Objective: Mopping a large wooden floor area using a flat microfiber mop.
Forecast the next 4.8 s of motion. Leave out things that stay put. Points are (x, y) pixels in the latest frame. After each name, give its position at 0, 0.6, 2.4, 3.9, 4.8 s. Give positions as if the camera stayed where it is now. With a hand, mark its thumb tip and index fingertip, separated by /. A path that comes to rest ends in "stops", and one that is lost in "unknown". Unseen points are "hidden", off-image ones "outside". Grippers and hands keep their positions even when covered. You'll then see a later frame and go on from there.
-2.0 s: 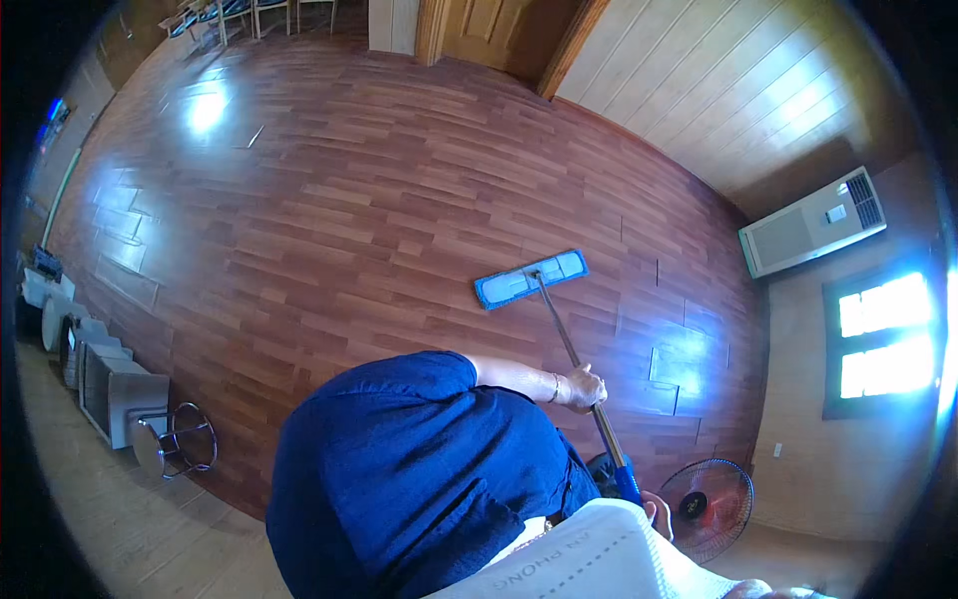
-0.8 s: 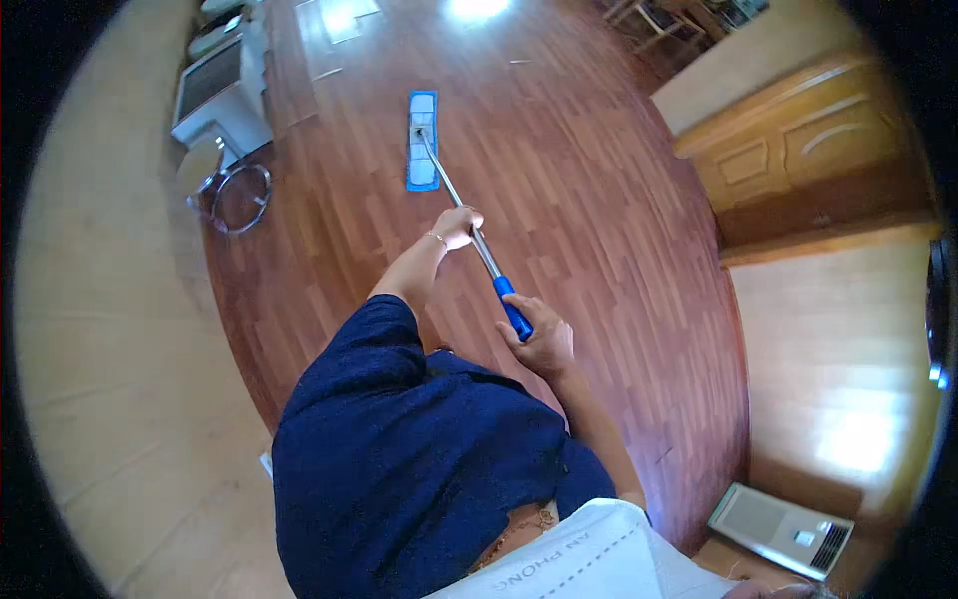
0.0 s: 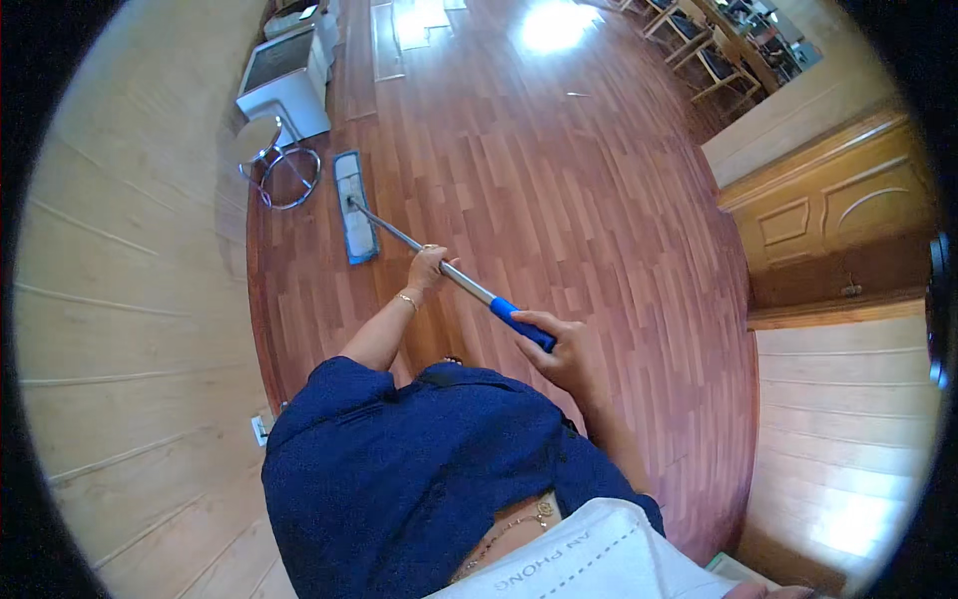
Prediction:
blue flat mop with metal handle: (355, 205) (500, 233) (400, 112) (550, 193) (656, 213)
left hand: (459, 261)/(444, 266) (574, 356)/(564, 354) (454, 201)/(451, 197) (545, 344)/(516, 289) (576, 240)/(581, 222)
right hand: (520, 338)/(522, 317) (644, 475)/(657, 459) (509, 269)/(506, 249) (444, 277)/(452, 261) (544, 214)/(556, 223)

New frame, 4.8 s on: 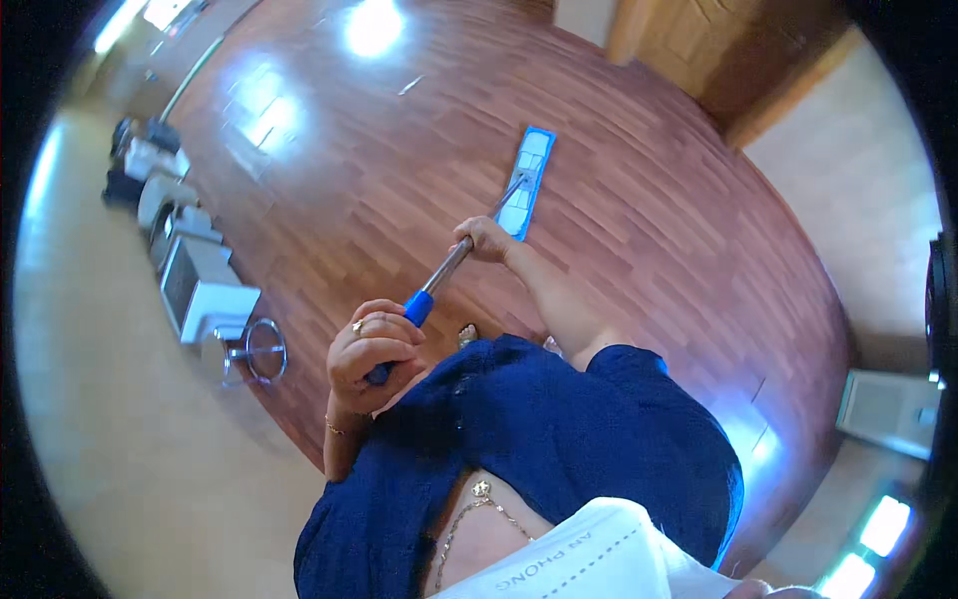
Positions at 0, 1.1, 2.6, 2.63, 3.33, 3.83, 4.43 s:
blue flat mop with metal handle: (525, 180) (706, 372) (540, 377) (553, 375) (732, 440) (738, 475) (756, 393)
left hand: (428, 362)/(412, 354) (603, 387)/(603, 377) outside outside (621, 498)/(632, 471) (687, 468)/(692, 465) (720, 396)/(727, 387)
right hand: (450, 249)/(467, 245) (626, 347)/(637, 362) (431, 432)/(431, 425) (441, 427)/(442, 420) (636, 390)/(643, 389) (676, 414)/(682, 423) (682, 365)/(686, 363)

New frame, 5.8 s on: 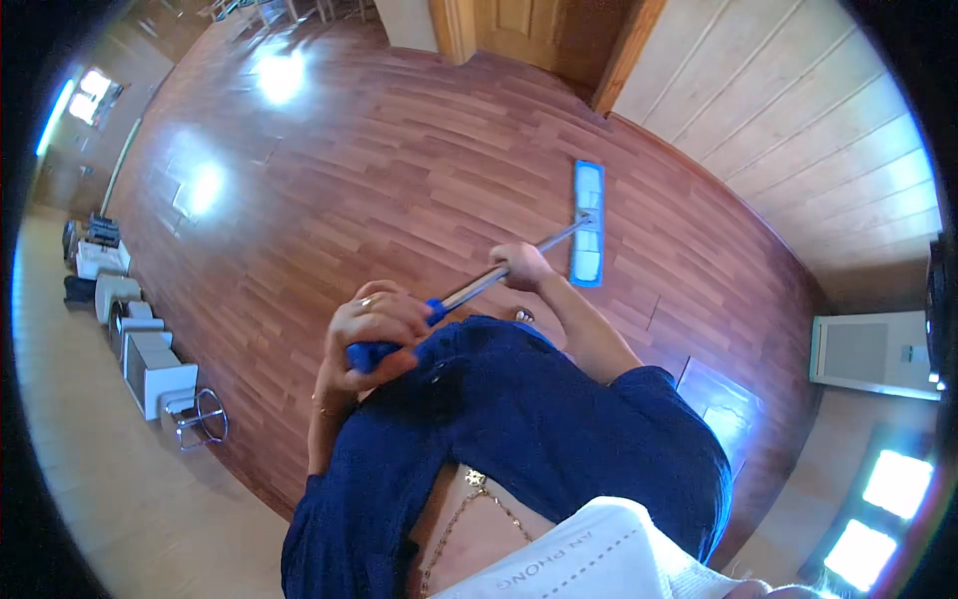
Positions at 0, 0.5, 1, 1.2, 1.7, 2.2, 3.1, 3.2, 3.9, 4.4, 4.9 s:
blue flat mop with metal handle: (587, 222) (689, 274) (677, 229) (639, 196) (433, 160) (314, 231) (527, 143) (534, 140) (402, 100) (310, 152) (269, 237)
left hand: (419, 368)/(411, 345) (611, 351)/(620, 336) (618, 316)/(619, 304) (590, 297)/(586, 285) (418, 302)/(400, 295) (346, 389)/(304, 388) (426, 248)/(427, 230) (421, 230)/(421, 214) (357, 199)/(352, 189) (359, 218)/(349, 217) (317, 357)/(289, 360)
right hand: (502, 275)/(501, 268) (637, 291)/(644, 290) (628, 258)/(635, 261) (593, 236)/(602, 237) (424, 233)/(440, 228) (342, 309)/(353, 305) (496, 191)/(502, 193) (494, 195)/(503, 194) (391, 180)/(401, 173) (353, 224)/(351, 218) (331, 339)/(325, 332)

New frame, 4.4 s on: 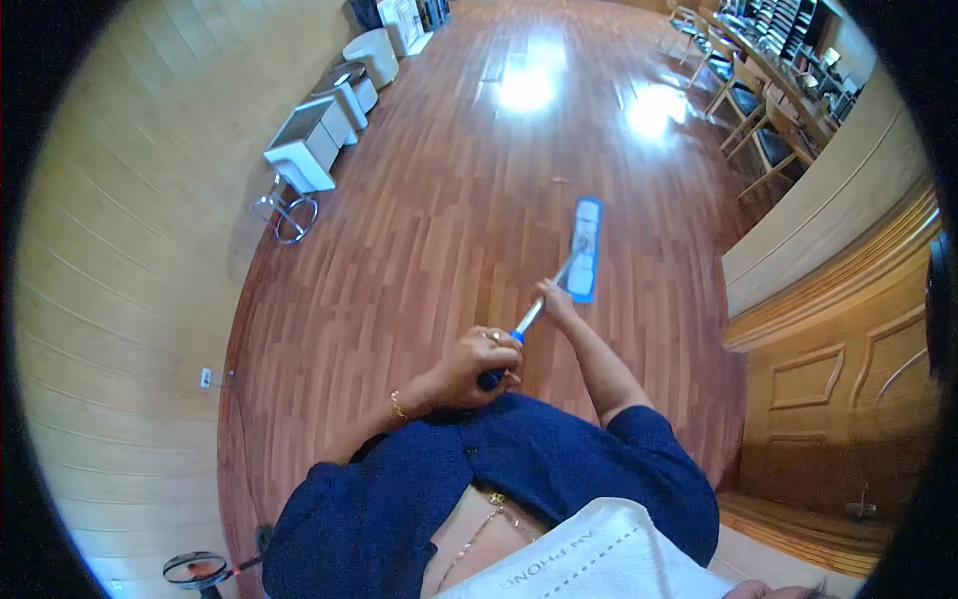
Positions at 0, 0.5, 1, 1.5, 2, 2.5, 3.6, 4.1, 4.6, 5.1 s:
blue flat mop with metal handle: (584, 247) (468, 274) (509, 297) (637, 362) (613, 520) (525, 553) (501, 580) outside (438, 543) (405, 438)
left hand: (516, 382)/(513, 372) (348, 461)/(331, 443) (249, 458)/(243, 432) (413, 366)/(422, 351) (481, 445)/(487, 442) (418, 445)/(424, 440) (300, 445)/(306, 443) (360, 493)/(363, 491) (245, 456)/(247, 442) (285, 556)/(300, 556)
right hand: (535, 306)/(540, 301) (407, 353)/(412, 343) (394, 367)/(401, 363) (537, 344)/(545, 351) (572, 464)/(569, 479) (507, 480)/(507, 492) (460, 474)/(472, 471) (452, 525)/(453, 529) (431, 451)/(440, 457) (411, 526)/(425, 523)

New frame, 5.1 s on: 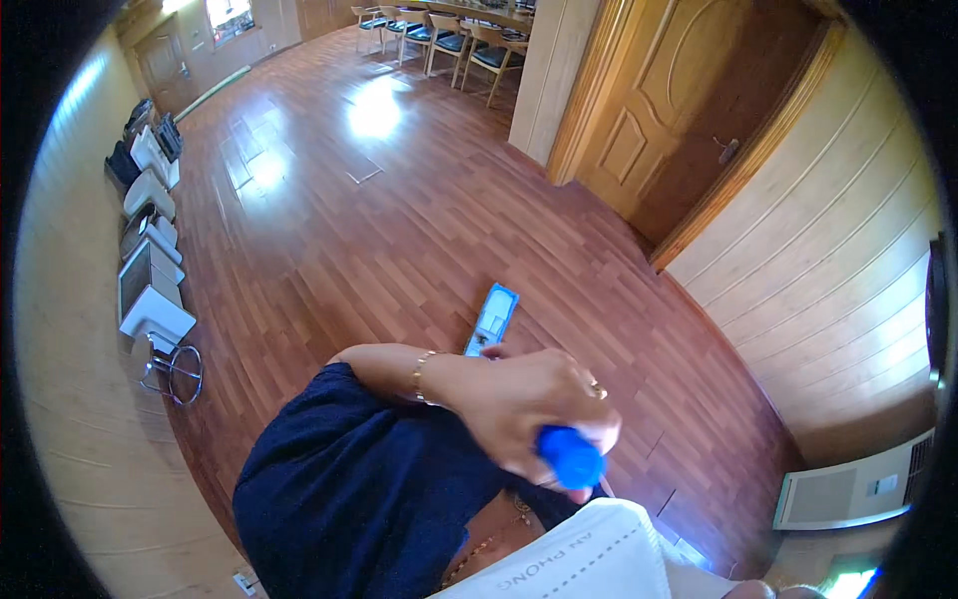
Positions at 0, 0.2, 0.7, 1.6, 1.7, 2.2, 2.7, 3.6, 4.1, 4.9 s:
blue flat mop with metal handle: (485, 337) (484, 331) (479, 326) (384, 256) (374, 249) (308, 297) (305, 339) (500, 390) (547, 489) (379, 397)
left hand: (571, 483)/(580, 446) (615, 406)/(625, 383) (592, 436)/(581, 422) (464, 319)/(462, 313) (440, 315)/(437, 308) (394, 322)/(390, 322) (417, 376)/(421, 358) (510, 509)/(511, 501) outside (498, 502)/(496, 494)
right hand: (550, 448)/(554, 433) (636, 392)/(650, 354) (722, 509)/(725, 489) (491, 363)/(494, 357) (452, 365)/(456, 353) (422, 372)/(428, 345) (505, 432)/(527, 418) outside unknown

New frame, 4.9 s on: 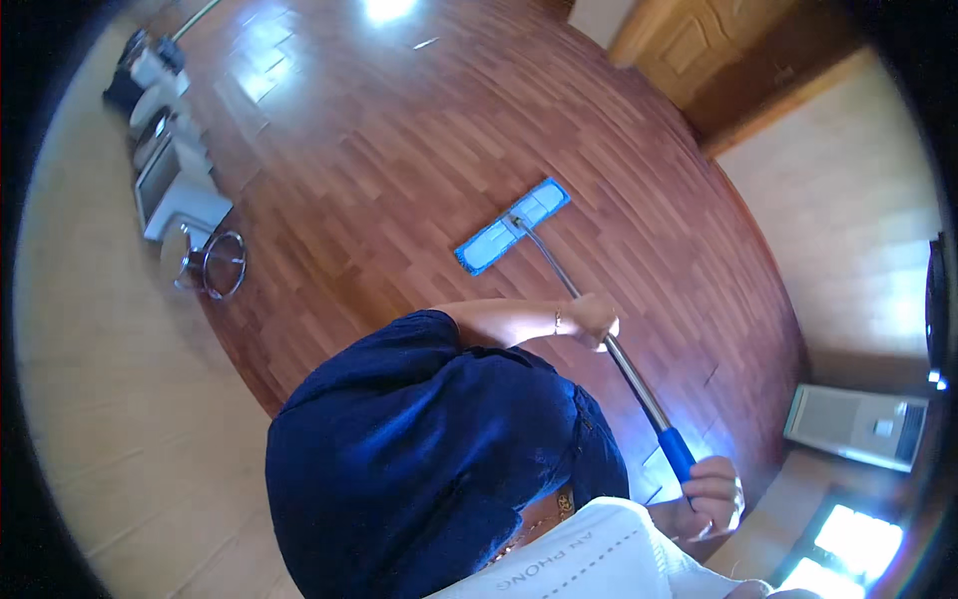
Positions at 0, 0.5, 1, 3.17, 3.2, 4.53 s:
blue flat mop with metal handle: (515, 223) (387, 169) (313, 242) (332, 464) (326, 456) (430, 288)
left hand: (599, 346)/(597, 338) (483, 241)/(480, 234) (433, 257)/(424, 257) (406, 367)/(401, 372) (402, 361)/(396, 367) (526, 336)/(507, 335)
right hand: (701, 527)/(693, 503) (535, 340)/(539, 341) (522, 341)/(526, 338) (503, 374)/(517, 362) (497, 374)/(511, 361) (529, 568)/(534, 550)

